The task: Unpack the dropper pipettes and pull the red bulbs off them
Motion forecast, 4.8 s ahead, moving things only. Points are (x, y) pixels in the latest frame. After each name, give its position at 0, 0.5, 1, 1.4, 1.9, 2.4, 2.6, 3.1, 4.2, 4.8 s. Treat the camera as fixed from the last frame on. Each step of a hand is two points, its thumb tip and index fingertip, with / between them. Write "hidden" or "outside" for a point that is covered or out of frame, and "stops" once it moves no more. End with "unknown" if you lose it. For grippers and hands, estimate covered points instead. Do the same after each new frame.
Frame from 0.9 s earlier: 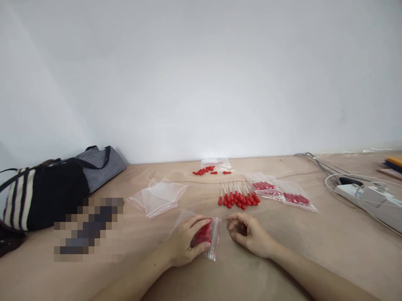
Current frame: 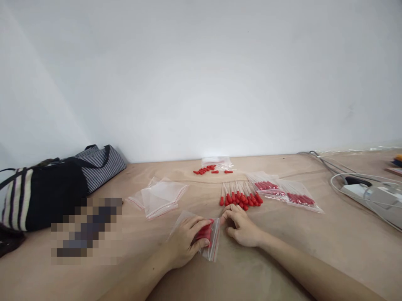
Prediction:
clear zip bag: (199, 234) (199, 235) (197, 233) (195, 228) (198, 223) (198, 222) (199, 223) (198, 222) (197, 222) (198, 225)
left hand: (209, 241)/(213, 224) (209, 240)/(214, 224) (227, 260)/(215, 238) (210, 236)/(214, 238) (213, 239)/(212, 241) (217, 246)/(211, 243) (217, 247)/(211, 244) (212, 231)/(210, 239) (210, 228)/(209, 238) (192, 237)/(198, 217)
right hand: (231, 230)/(222, 225) (219, 230)/(222, 236) (222, 229)/(220, 231) (222, 225)/(223, 225) (222, 232)/(215, 232) (217, 239)/(216, 236) (219, 235)/(220, 236) (217, 234)/(218, 236) (221, 229)/(220, 242) (218, 239)/(215, 237)

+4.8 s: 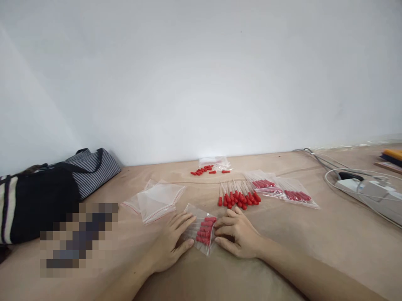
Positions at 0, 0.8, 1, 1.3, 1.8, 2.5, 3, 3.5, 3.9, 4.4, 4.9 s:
bunch of red-bulb droppers: hidden hidden hidden (205, 236) (228, 231) (245, 229) (218, 201) stops
bunch of red-bulb droppers: hidden hidden hidden hidden (192, 223) (192, 223) (192, 223) (192, 223) (192, 223) (192, 223) (200, 226)
left hand: (191, 240)/(197, 219) (194, 234)/(197, 225) (194, 233)/(196, 225) (194, 234)/(197, 226) (187, 230)/(192, 226) (180, 230)/(185, 226) (198, 203)/(199, 201) (204, 195)/(205, 194) (216, 195)/(215, 190) (186, 223)/(193, 214) (191, 235)/(200, 226)
right hand: (218, 240)/(215, 239) (213, 241)/(211, 230) (212, 243)/(212, 231) (212, 244)/(206, 237) (241, 236)/(236, 230) (241, 232)/(245, 235) (214, 199)/(218, 207) (212, 192)/(215, 191) (243, 198)/(245, 203) (227, 230)/(221, 228) (216, 232)/(211, 226)

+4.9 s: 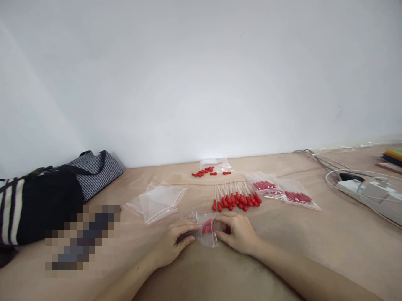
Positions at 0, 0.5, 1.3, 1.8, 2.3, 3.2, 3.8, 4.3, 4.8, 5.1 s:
clear zip bag: (200, 229) (201, 230) (199, 228) (195, 234) (158, 196) (163, 200) (162, 204) stops
bunch of red-bulb droppers: (202, 227) (204, 232) (241, 226) (250, 229) (253, 230) (229, 196) (223, 197) hidden hidden hidden
red-bulb dropper pipette: hidden hidden hidden hidden hidden hidden hidden (206, 183) (205, 177) (203, 196)
left hand: (193, 237)/(202, 227) (195, 239)/(203, 228) (185, 228)/(188, 220) (178, 235)/(173, 235) (150, 194)/(144, 187) (173, 219)/(170, 204) (173, 220)/(170, 208) (183, 210)/(184, 198) (203, 179)/(204, 178) (201, 196)/(203, 195)
right hand: (218, 233)/(213, 227) (217, 241)/(212, 228) (252, 237)/(247, 227) (254, 235)/(255, 231) (256, 238)/(257, 237) (226, 196)/(227, 190) (223, 204)/(222, 201) (222, 207)/(223, 206) (241, 210)/(238, 211) (248, 207)/(246, 208)

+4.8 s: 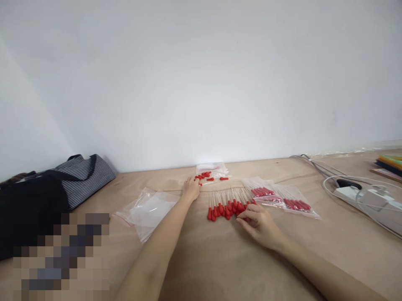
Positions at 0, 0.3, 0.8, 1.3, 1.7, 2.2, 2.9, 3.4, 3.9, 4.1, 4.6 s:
clear zip bag: (260, 189) (260, 189) (258, 190) (259, 194) (261, 182) (201, 265) (198, 259) (198, 259) (198, 258) stops
red-bulb dropper pipette: (202, 184) (200, 205) (205, 213) stops
left hand: (200, 185)/(201, 184) (197, 204)/(200, 203) (203, 216)/(208, 212) (202, 224)/(206, 218) (196, 219)/(197, 211) (203, 290)/(209, 249) (197, 285)/(205, 246) (196, 283)/(204, 244) (202, 281)/(206, 241) (203, 275)/(208, 241) (218, 281)/(214, 229)
right hand: (240, 220)/(237, 222) (247, 217)/(244, 218) (266, 201)/(259, 196) (266, 193)/(264, 194) (274, 185)/(275, 187) (231, 256)/(225, 259) (263, 206)/(263, 210) (261, 206)/(262, 209) (229, 253)/(224, 257) (226, 258)/(221, 254) (228, 258)/(218, 247)

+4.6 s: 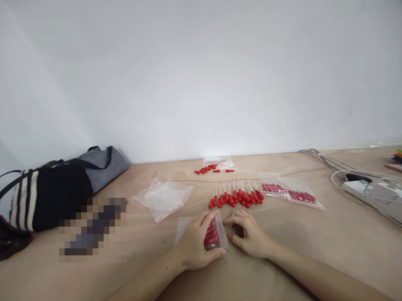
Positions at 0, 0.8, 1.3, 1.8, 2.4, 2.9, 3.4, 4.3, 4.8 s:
clear zip bag: (203, 234) (204, 238) (206, 237) (206, 238) (206, 238) (207, 242) (209, 245) (211, 248) (215, 239)
left hand: (223, 255)/(219, 213) (221, 230)/(228, 236) (224, 229)/(229, 237) (227, 230)/(230, 234) (222, 225)/(226, 232) (224, 230)/(221, 235) (222, 232)/(220, 236) (225, 230)/(220, 235) (218, 257)/(218, 218)
right hand: (232, 238)/(223, 228) (229, 240)/(232, 246) (231, 235)/(235, 244) (232, 235)/(236, 244) (230, 232)/(235, 240) (233, 233)/(238, 243) (236, 231)/(232, 237) (231, 234)/(234, 242) (232, 232)/(232, 232)

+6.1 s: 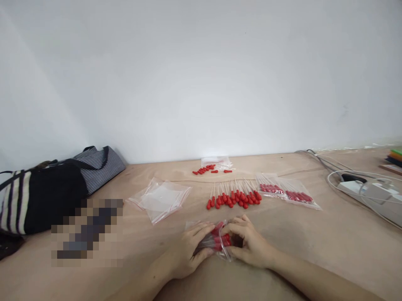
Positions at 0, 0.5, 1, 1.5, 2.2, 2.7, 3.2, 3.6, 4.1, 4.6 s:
clear zip bag: (208, 239) (203, 237) (203, 240) (203, 240) (199, 237) (201, 238) (202, 239) (203, 239) (204, 238) (196, 239)
bunch of red-bulb droppers: (219, 241) (254, 215) (209, 214) (205, 196) stops
bunch of red-bulb droppers: hidden (204, 237) (204, 237) (204, 237) (204, 237) (205, 238) (211, 240) (223, 239) (228, 236) (237, 238)
left hand: (211, 252)/(218, 226) (200, 243)/(205, 221) (212, 204)/(213, 207) (210, 193)/(204, 191) (201, 245)/(206, 223) (205, 247)/(208, 228) (205, 249)/(209, 229) (205, 250)/(207, 227) (204, 251)/(207, 227) (191, 199)/(192, 198)
right hand: (225, 251)/(222, 240) (259, 218)/(260, 216) (215, 231)/(216, 221) (226, 236)/(227, 237) (218, 250)/(211, 233) (217, 248)/(209, 237) (215, 254)/(218, 239) (233, 247)/(228, 240) (230, 245)/(227, 238) (233, 244)/(236, 238)

